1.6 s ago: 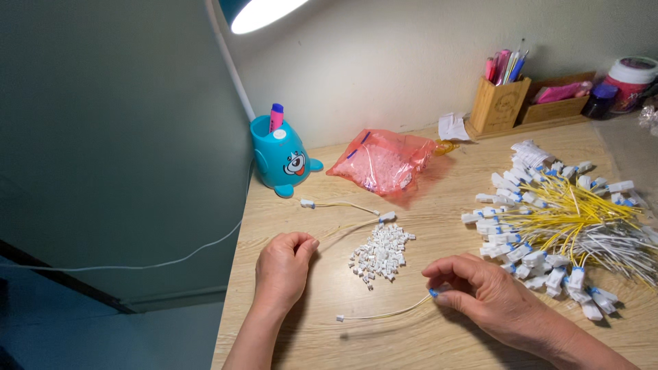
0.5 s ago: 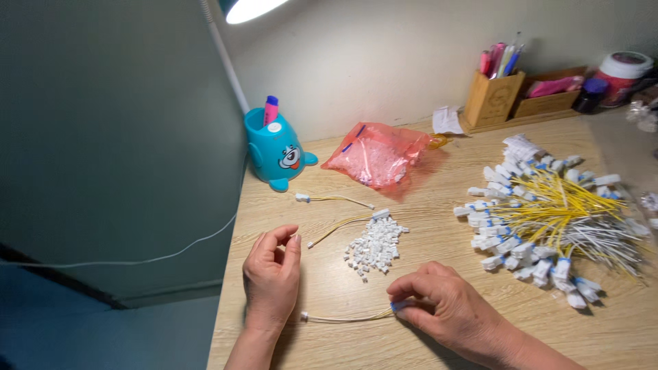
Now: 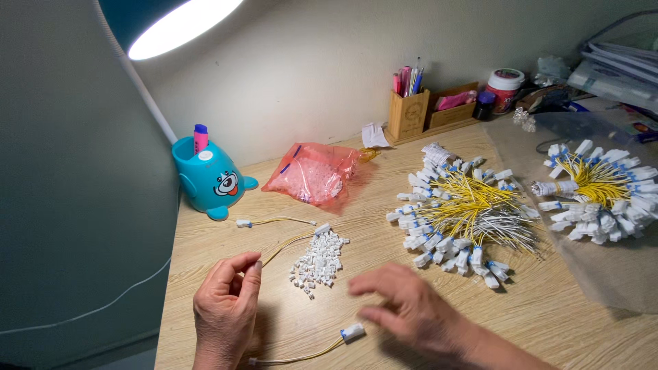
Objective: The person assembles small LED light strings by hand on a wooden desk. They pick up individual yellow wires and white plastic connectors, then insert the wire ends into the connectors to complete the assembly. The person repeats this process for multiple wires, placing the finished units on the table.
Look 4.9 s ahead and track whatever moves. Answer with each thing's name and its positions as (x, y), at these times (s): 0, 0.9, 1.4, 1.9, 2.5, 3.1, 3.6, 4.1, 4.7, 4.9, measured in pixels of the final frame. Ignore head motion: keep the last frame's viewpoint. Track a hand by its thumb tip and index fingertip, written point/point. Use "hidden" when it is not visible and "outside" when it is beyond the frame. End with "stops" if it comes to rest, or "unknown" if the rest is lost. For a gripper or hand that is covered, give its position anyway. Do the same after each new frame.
yellow and white wire with white socket: (314, 355) (314, 355) (314, 355) (314, 355) (314, 355) (314, 355) (314, 355) (314, 355) (321, 353) (326, 337)
yellow and white wire with white socket: hidden hidden (432, 196) (430, 187) (417, 177) (361, 187) (360, 218) (341, 226) (321, 250) (306, 273)
left hand: (256, 265)/(259, 257) (409, 228)/(410, 222) (419, 196)/(407, 189) (407, 178)/(400, 186) (386, 168)/(385, 176) (316, 214)/(314, 214) (343, 277)/(344, 279) (334, 273)/(348, 272) (325, 359)/(310, 333) (318, 336)/(318, 342)
right hand: (359, 313)/(352, 292) (459, 203)/(453, 195) (460, 201)/(461, 192) (457, 211)/(456, 191) (481, 201)/(481, 175) (390, 231)/(368, 223) (358, 230)/(350, 222) (347, 254)/(334, 256) (337, 270)/(338, 277) (332, 294)/(330, 306)

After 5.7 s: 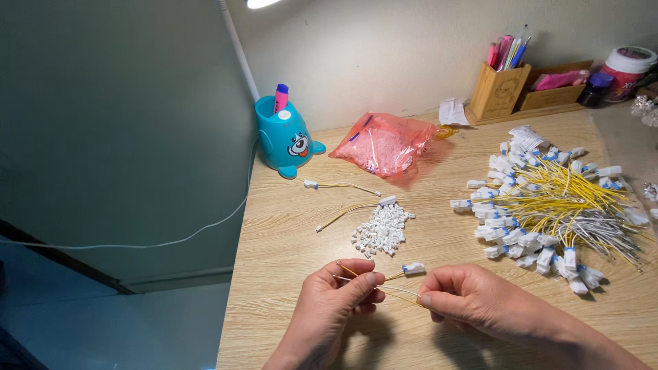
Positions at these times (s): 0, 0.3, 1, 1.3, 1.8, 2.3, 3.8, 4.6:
yellow and white wire with white socket: (396, 292) (403, 296) (411, 293) (411, 292) (409, 293) (411, 306) (408, 290) (425, 288)
left hand: (381, 276)/(372, 266) (384, 288)/(378, 273) (365, 289)/(375, 284) (364, 289)/(373, 281) (360, 294)/(362, 292) (362, 295)/(364, 295) (364, 283)/(367, 284) (372, 255)/(375, 250)
right hand: (416, 297)/(430, 311) (424, 300)/(433, 313) (441, 284)/(435, 295) (447, 283)/(441, 280) (453, 276)/(445, 266) (456, 283)/(445, 277) (383, 295)/(383, 299) (395, 284)/(396, 285)

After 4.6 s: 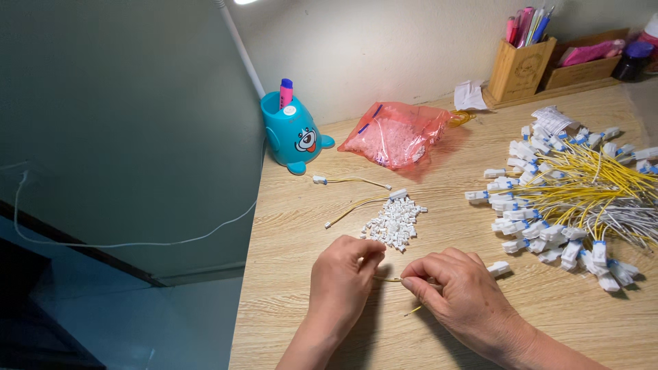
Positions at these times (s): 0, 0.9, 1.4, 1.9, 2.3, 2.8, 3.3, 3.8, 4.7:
small white plastic connector: (380, 250) (392, 284) (394, 286) (395, 289) (396, 295) (395, 295) (395, 293) (397, 294) (398, 297)
left hand: (381, 254)/(385, 248) (387, 282)/(393, 281) (387, 283)/(395, 284) (389, 286)/(396, 290) (393, 291)/(393, 297) (393, 290)/(394, 299) (391, 288)/(394, 300) (395, 291)/(397, 302) (399, 293)/(399, 305)
right hand: (406, 283)/(408, 284) (405, 286)/(407, 289) (405, 288)/(406, 295) (404, 293)/(409, 293) (404, 295)/(412, 298) (403, 295)/(409, 298) stops

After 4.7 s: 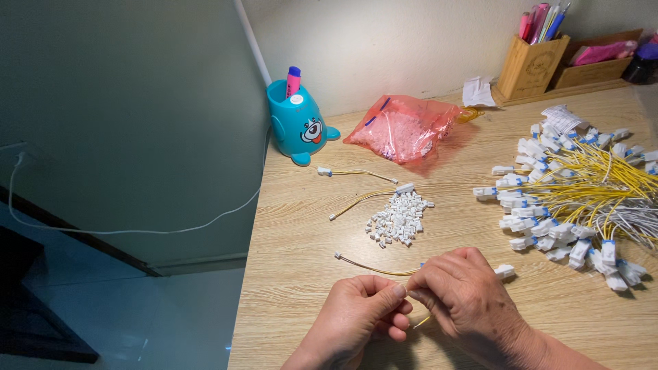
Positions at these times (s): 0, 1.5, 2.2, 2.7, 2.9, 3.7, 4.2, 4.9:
small white plastic connector: (405, 291) (400, 285) (394, 285) (386, 277) (392, 284) (394, 297) (396, 294) (403, 287)
left hand: (407, 287)/(405, 299) (401, 283)/(400, 292) (395, 284)/(394, 291) (389, 276)/(389, 287) (393, 278)/(392, 286) (390, 278)/(384, 269) (391, 297)/(393, 289) (404, 286)/(401, 299)
right hand: (409, 289)/(414, 291) (416, 284)/(416, 281) (491, 283)/(492, 276) (492, 288)/(495, 280) (491, 290)/(491, 282) (401, 308)/(417, 309) (406, 311)/(418, 308) (427, 287)/(428, 288)

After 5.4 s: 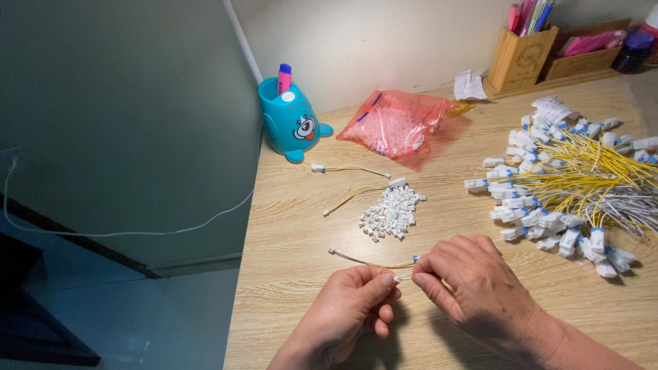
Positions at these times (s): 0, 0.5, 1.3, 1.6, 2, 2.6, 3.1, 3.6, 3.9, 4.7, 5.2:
yellow and white wire with white socket: (442, 271) (447, 271) (448, 267) (448, 266) (448, 266) (450, 270) (431, 268) (434, 266) (430, 253) (433, 253) (426, 258)
small white plastic connector: (396, 279) (397, 280) (398, 281) (399, 281) (401, 282) (403, 284) (388, 276) (387, 277) (374, 265) (375, 264) (368, 265)
left hand: (396, 277)/(397, 292) (397, 279)/(398, 292) (398, 280)/(398, 293) (397, 281)/(398, 291) (400, 282)/(401, 289) (401, 284)/(403, 294) (388, 277)/(387, 282) (385, 278)/(386, 284) (379, 260)/(364, 270) (372, 262)/(362, 257) (366, 263)/(352, 258)
right hand: (415, 279)/(423, 279) (416, 279)/(422, 281) (413, 279)/(423, 282) (412, 281)/(421, 281) (411, 281)/(422, 281) (409, 283)/(415, 285) (450, 259)/(444, 224) (466, 265)/(467, 261) (474, 251)/(456, 245) (475, 256)/(473, 237) (473, 256)/(466, 241)

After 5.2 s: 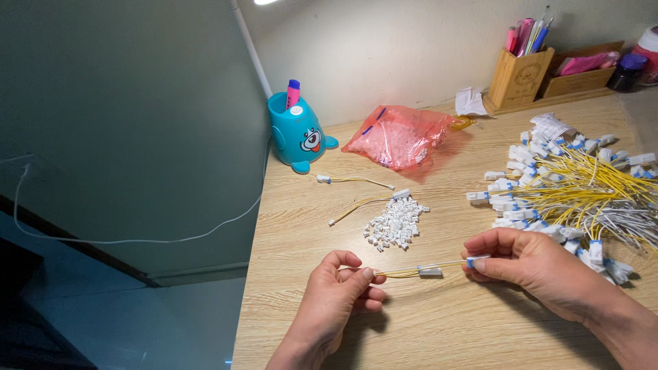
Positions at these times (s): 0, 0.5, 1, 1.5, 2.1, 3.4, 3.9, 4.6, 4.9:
yellow and white wire with white socket: (430, 266) (424, 268) (411, 272) (409, 268) (405, 267) (398, 274) (381, 279) (383, 279) (387, 277)
small white plastic connector: (373, 272) (367, 273) (355, 273) (351, 272) (347, 267) (343, 271) (329, 276) (329, 287) hidden
left hand: (371, 271)/(358, 266) (366, 272)/(355, 263) (355, 270)/(344, 263) (353, 270)/(344, 262) (348, 265)/(337, 259) (342, 271)/(327, 258) (331, 268)/(323, 258) (316, 252)/(308, 251) (353, 254)/(356, 253)
right hand: (475, 265)/(469, 250) (469, 269)/(463, 247) (469, 272)/(460, 261) (469, 267)/(459, 253) (465, 275)/(460, 237) (454, 284)/(445, 258) (436, 286)/(429, 276) (440, 283)/(432, 269) (554, 203)/(547, 194)

